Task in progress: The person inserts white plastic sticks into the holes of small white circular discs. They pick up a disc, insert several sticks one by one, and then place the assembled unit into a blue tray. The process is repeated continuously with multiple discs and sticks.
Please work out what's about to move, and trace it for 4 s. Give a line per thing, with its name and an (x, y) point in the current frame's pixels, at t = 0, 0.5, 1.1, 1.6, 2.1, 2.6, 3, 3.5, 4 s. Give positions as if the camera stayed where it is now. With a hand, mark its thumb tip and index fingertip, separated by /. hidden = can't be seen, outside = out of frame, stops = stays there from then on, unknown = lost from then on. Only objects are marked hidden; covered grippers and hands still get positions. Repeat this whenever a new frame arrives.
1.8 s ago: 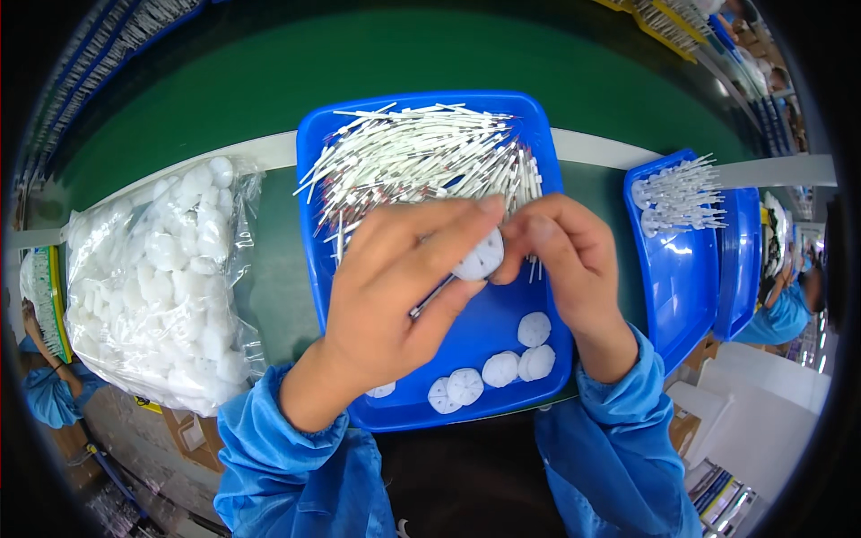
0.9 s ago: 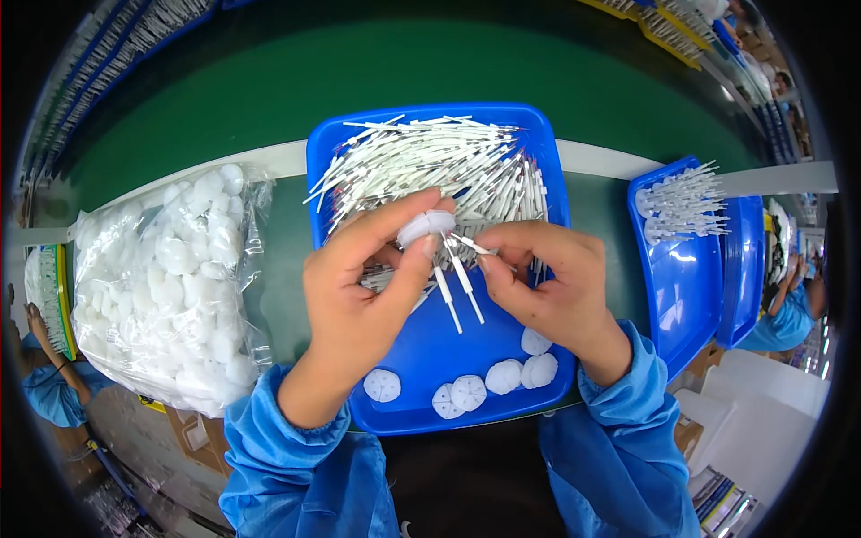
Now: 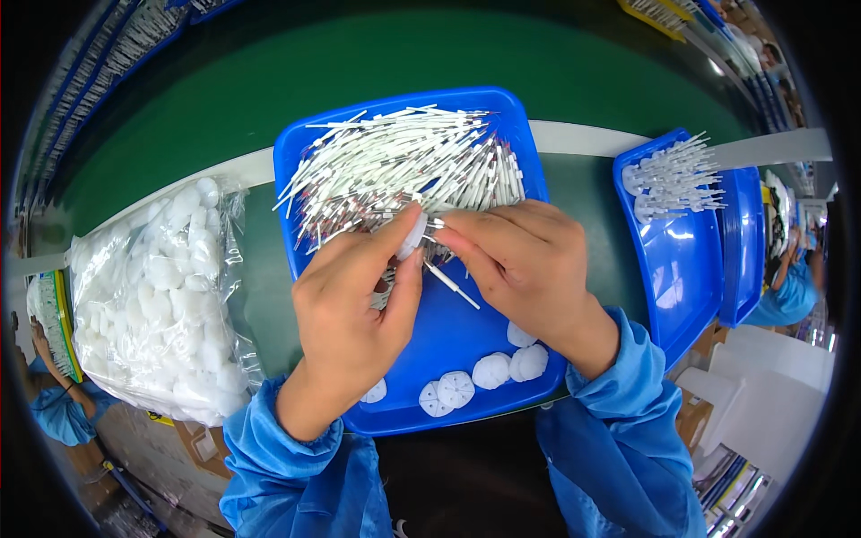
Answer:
white perforated disc with sticks: (412, 235) (424, 239) (443, 252) (452, 253) (454, 259) (401, 243) (377, 221) (397, 225) (385, 219)
thin white plastic stick: (437, 225) hidden hidden hidden hidden (423, 302) (423, 262) (435, 280) (433, 261)
thin white plastic stick: hidden hidden hidden hidden hidden hidden (479, 251) (435, 229) (438, 231)
left hand: (414, 260)/(414, 210) (430, 271)/(416, 212) (432, 273)/(442, 226) (429, 277)/(454, 227) (440, 279)/(465, 218) (389, 242)/(406, 206) (369, 233)/(375, 179) (389, 244)/(394, 202) (380, 238)/(381, 195)
right hand: (445, 239)/(452, 227) (460, 245)/(461, 200) (459, 261)/(457, 216) (468, 262)/(470, 226) (477, 259)/(475, 234) (482, 264)/(473, 255) (489, 251)/(481, 242) (448, 244)/(441, 221) (449, 247)/(445, 223)

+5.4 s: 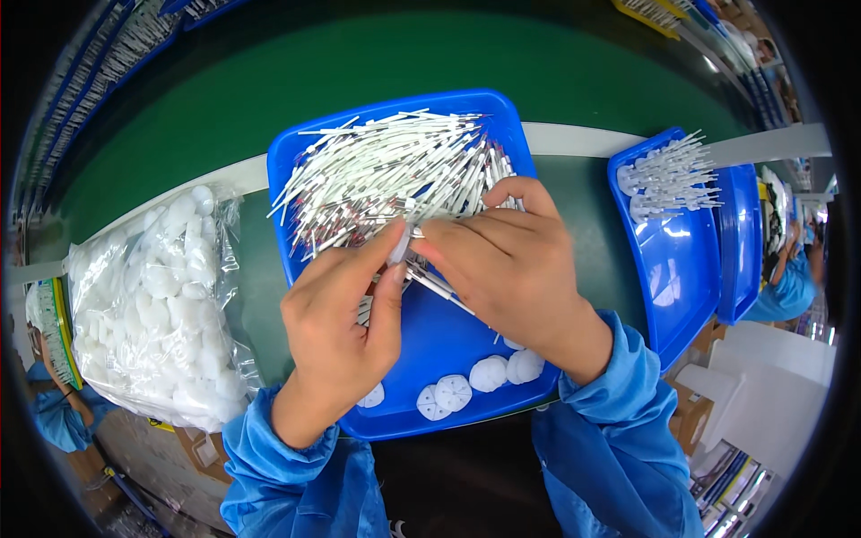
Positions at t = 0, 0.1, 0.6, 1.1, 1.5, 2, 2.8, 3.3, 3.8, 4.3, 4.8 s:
white perforated disc with sticks: (401, 243) (399, 245) (422, 256) (434, 268) (443, 274) (397, 262) (388, 230) (383, 227) (401, 238) (389, 227) (381, 231)
thin white plastic stick: (418, 233) (424, 234) hidden hidden hidden (415, 319) (432, 269) (434, 261) (440, 286) (433, 274) hidden
thin white plastic stick: (481, 309) (481, 309) (481, 309) (481, 309) (481, 309) (468, 322) (443, 245) (448, 241) (460, 241) (457, 247) (442, 246)
left hand: (396, 269)/(398, 223) (406, 273)/(397, 223) (424, 282)/(417, 233) (423, 287)/(435, 240) (436, 293)/(439, 245) (386, 273)/(404, 230) (381, 255)/(388, 208) (382, 252)/(381, 201) (380, 258)/(389, 219) (375, 249)/(376, 200) (383, 254)/(385, 209)
right hand: (431, 250)/(433, 242) (433, 249)/(439, 241) (444, 269)/(437, 223) (454, 281)/(444, 230) (463, 258)/(454, 236) (499, 324)/(492, 314) (461, 260)/(451, 238) (468, 254)/(460, 235) (465, 243)/(464, 229) (468, 254)/(466, 240) (453, 265)/(452, 242)

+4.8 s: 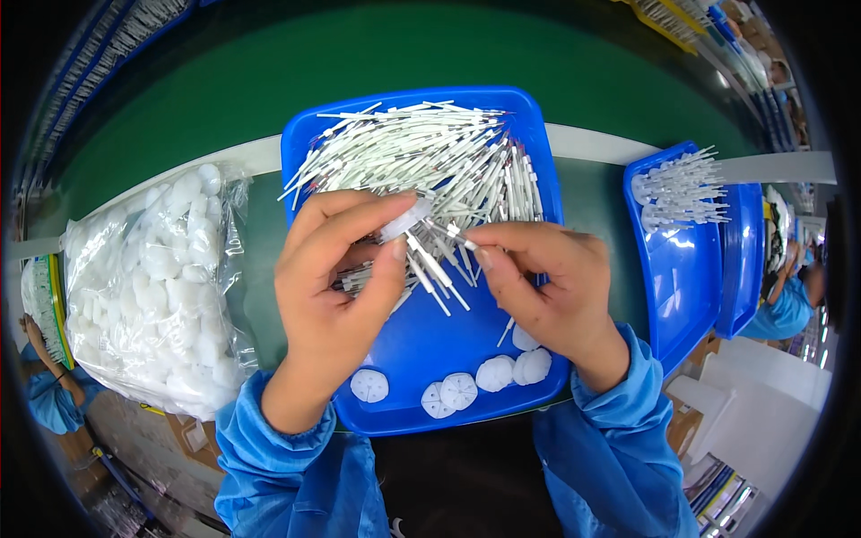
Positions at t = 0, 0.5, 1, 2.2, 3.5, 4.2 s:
white perforated disc with sticks: (404, 221) (426, 229) (434, 239) (460, 268) (477, 319) (466, 327)
left hand: (402, 245)/(410, 199) (415, 255)/(428, 208) (423, 269)/(432, 224) (446, 292)/(465, 236) (429, 328)/(464, 244) (428, 345)/(439, 328)
right hand: (473, 261)/(474, 238) (464, 254)/(481, 247) (466, 252)/(480, 245) (479, 282)/(477, 234) (493, 324)/(497, 299) (491, 338)/(486, 325)

